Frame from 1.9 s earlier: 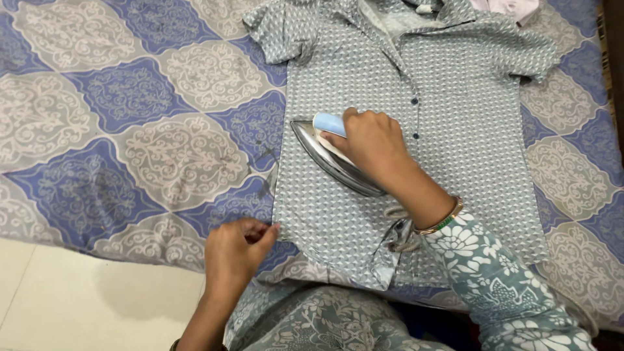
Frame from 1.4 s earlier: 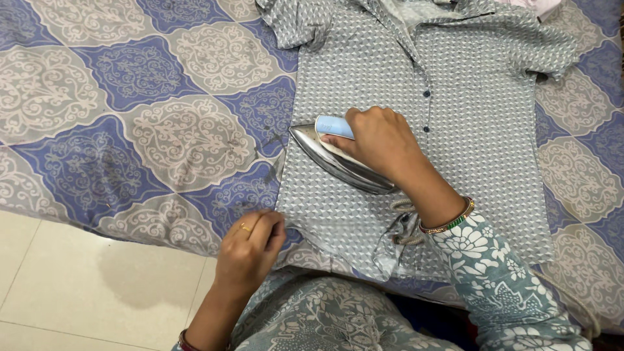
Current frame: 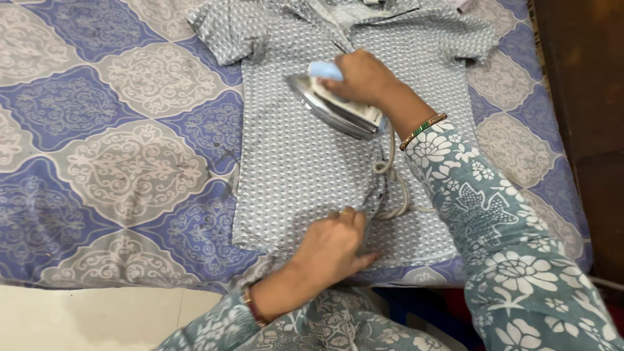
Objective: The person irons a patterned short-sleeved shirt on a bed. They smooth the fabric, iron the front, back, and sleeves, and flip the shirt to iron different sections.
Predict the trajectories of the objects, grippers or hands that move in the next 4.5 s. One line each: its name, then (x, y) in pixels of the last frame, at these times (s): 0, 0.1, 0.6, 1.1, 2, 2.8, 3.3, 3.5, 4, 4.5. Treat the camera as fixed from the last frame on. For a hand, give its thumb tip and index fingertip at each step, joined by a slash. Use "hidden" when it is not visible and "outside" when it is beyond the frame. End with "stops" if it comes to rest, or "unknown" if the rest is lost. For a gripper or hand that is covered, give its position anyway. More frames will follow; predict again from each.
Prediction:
blue and white electric iron: (338, 101) (332, 117) (326, 136) (321, 168) (359, 223) (478, 279) (577, 158) (561, 146) (554, 149) (554, 149)
grey patterned short-sleeved shirt: (356, 122) (354, 125) (352, 120) (352, 123) (364, 132) (364, 132) (364, 132) (364, 132) (363, 133) (361, 80)
left hand: (363, 247)/(351, 229) (359, 244)/(359, 230) (356, 244)/(359, 236) (398, 277)/(395, 265) (256, 195)/(231, 212) (343, 190)/(325, 142) (338, 176)/(325, 141) (267, 152)/(257, 137) (238, 224)/(265, 209) (252, 94)/(245, 94)
right hand: (321, 86)/(338, 77) (316, 107)/(333, 94) (313, 148)/(334, 120) (325, 210)/(337, 169) (354, 271)/(362, 237) (480, 265)/(493, 263) (536, 154)/(556, 145) (517, 145)/(527, 138) (503, 205)/(503, 212) (500, 117)/(492, 120)

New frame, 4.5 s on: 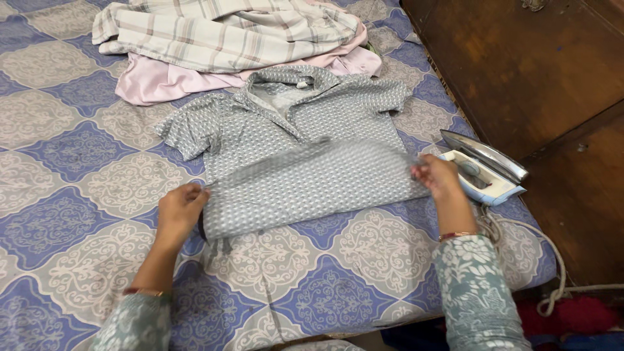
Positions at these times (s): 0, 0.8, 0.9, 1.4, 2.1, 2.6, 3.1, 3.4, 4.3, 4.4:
grey patterned short-sleeved shirt: (302, 156) (306, 176) (305, 197) (309, 223) (322, 224) (316, 216) (320, 213) (319, 211) (324, 203) (323, 205)
left hand: (207, 192)/(202, 194) (202, 240)/(183, 254) (194, 271)/(171, 283) (218, 203)/(199, 195) (301, 117)/(307, 106) (305, 91)/(292, 103) (303, 104)/(301, 106) (299, 101)/(293, 97) (350, 115)/(349, 108) (355, 120)/(352, 112)
right hand: (426, 157)/(422, 161) (425, 216)/(434, 215) (432, 247)/(440, 244) (420, 220)/(431, 218) (314, 171)/(315, 155) (302, 157)/(308, 144) (376, 123)/(381, 111) (387, 119)/(389, 116) (408, 185)/(420, 184) (407, 185)/(416, 183)

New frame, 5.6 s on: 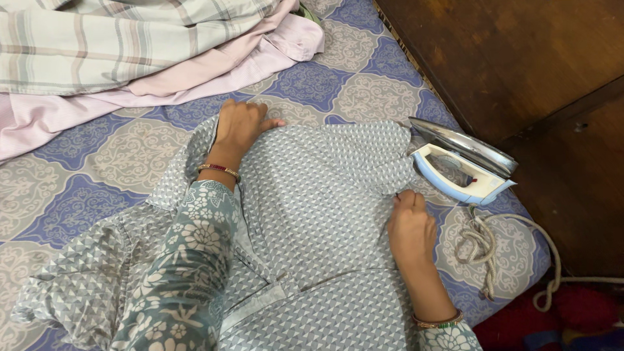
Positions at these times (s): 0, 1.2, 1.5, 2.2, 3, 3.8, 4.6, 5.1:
blue and white electric iron: (462, 163) (472, 175) (349, 246) (308, 249) (289, 253) (328, 243) (303, 156) (329, 173)
grey patterned short-sleeved shirt: (291, 261) (284, 262) (278, 266) (266, 277) (265, 278) (269, 268) (269, 262) (261, 270)
left hand: (283, 125)/(261, 119) (238, 96)/(219, 95) (231, 152)/(206, 144) (205, 138)/(197, 129) (206, 140)/(191, 129) (189, 139)/(185, 123) (198, 91)/(200, 89) (221, 148)/(235, 140)
right hand: (397, 199)/(404, 200) (478, 156)/(488, 169) (341, 226)/(357, 230) (271, 245)/(307, 246) (251, 250)/(288, 247) (299, 229)/(330, 231) (279, 134)/(308, 139) (306, 153)/(334, 158)

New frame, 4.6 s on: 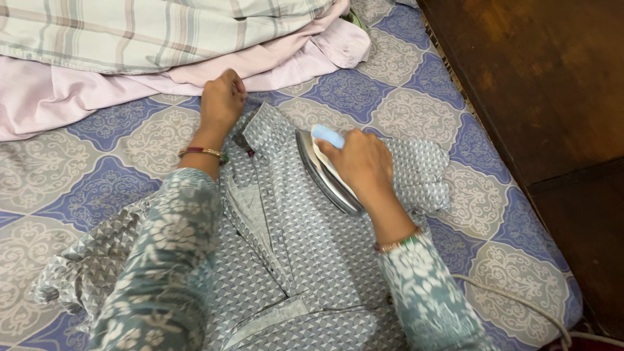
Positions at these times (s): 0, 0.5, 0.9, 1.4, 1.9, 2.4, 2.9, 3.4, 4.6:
blue and white electric iron: (331, 168) (356, 190) (384, 253) (377, 255) (356, 228) (253, 273) (249, 256) (217, 226) (240, 278)
grey patterned short-sleeved shirt: (288, 273) (282, 283) (285, 290) (278, 287) (283, 287) (294, 280) (301, 279) (299, 288) (285, 295)
left hand: (238, 91)/(241, 89) (256, 152)/(271, 146) (182, 204)/(211, 186) (194, 183)/(202, 174) (239, 159)/(232, 144) (250, 143)/(249, 135) (170, 188)/(159, 189) (125, 212)/(116, 219) (80, 302)/(55, 289)
right hand: (319, 146)/(346, 154) (345, 169)/(372, 177) (372, 247)/(395, 249) (364, 259)/(387, 254) (339, 224)/(366, 230) (243, 256)/(248, 259) (230, 241)/(233, 230) (183, 204)/(199, 213) (210, 311)/(197, 295)

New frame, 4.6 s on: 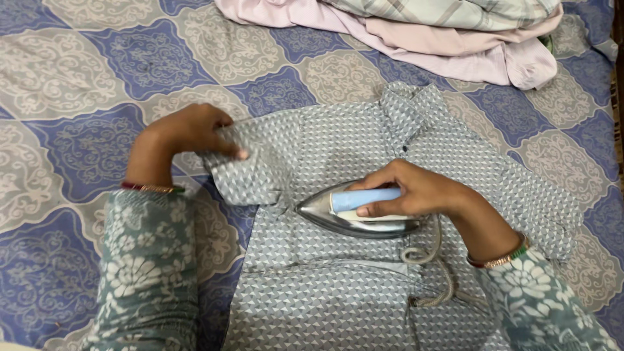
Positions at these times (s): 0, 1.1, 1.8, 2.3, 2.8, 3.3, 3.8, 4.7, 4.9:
blue and white electric iron: (361, 211) (356, 169) outside (619, 310) stops
grey patterned short-sleeved shirt: (385, 249) (383, 236) (386, 238) (378, 221) (329, 203) (260, 177) (272, 186) stops
left hand: (243, 150)/(228, 130) (229, 117)/(208, 101) (280, 168)/(241, 188) (285, 153)/(262, 144) unknown
right hand: (361, 216)/(344, 199) (359, 169)/(353, 148) outside (574, 302)/(580, 301) (514, 272)/(529, 280) (452, 159)/(460, 157) (465, 194)/(454, 206) (438, 228)/(447, 234) (470, 191)/(469, 208)

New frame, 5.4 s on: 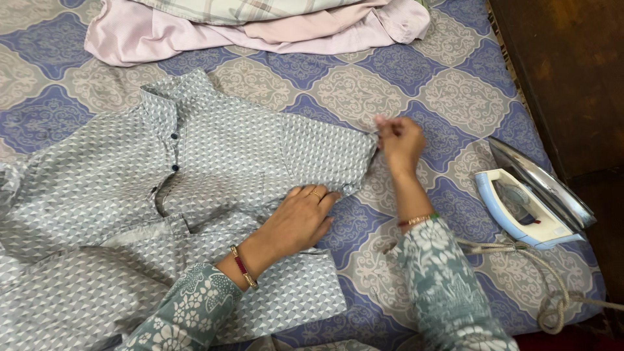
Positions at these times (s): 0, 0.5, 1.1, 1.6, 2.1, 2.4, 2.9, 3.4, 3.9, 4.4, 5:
blue and white electric iron: (532, 195) (532, 195) (532, 195) (532, 195) (532, 195) (532, 195) (532, 195) (532, 195) (532, 195) (539, 192) (323, 147)
grey patterned short-sleeved shirt: (166, 210) (164, 205) (165, 205) (163, 204) (164, 205) (170, 204) (176, 190) (177, 182) (173, 184) (170, 192) (174, 206)
left hand: (329, 221)/(337, 195) (342, 198)/(344, 193) (347, 212)/(348, 197) (351, 198)/(347, 185) (347, 202)/(356, 199) (348, 221)/(364, 213) (331, 169)/(345, 166) (313, 101)/(303, 98) (305, 94)/(288, 91) (280, 101)/(270, 98) (260, 99)/(255, 88)
right hand: (376, 121)/(381, 131) (368, 126)/(373, 131) (350, 136)/(360, 116) (356, 150)/(362, 125) (360, 150)/(371, 132) (316, 172)/(304, 161) (326, 145)/(350, 115) (313, 165)/(348, 134) (353, 152)/(384, 131) (494, 178)/(513, 183) (306, 109)/(328, 121)

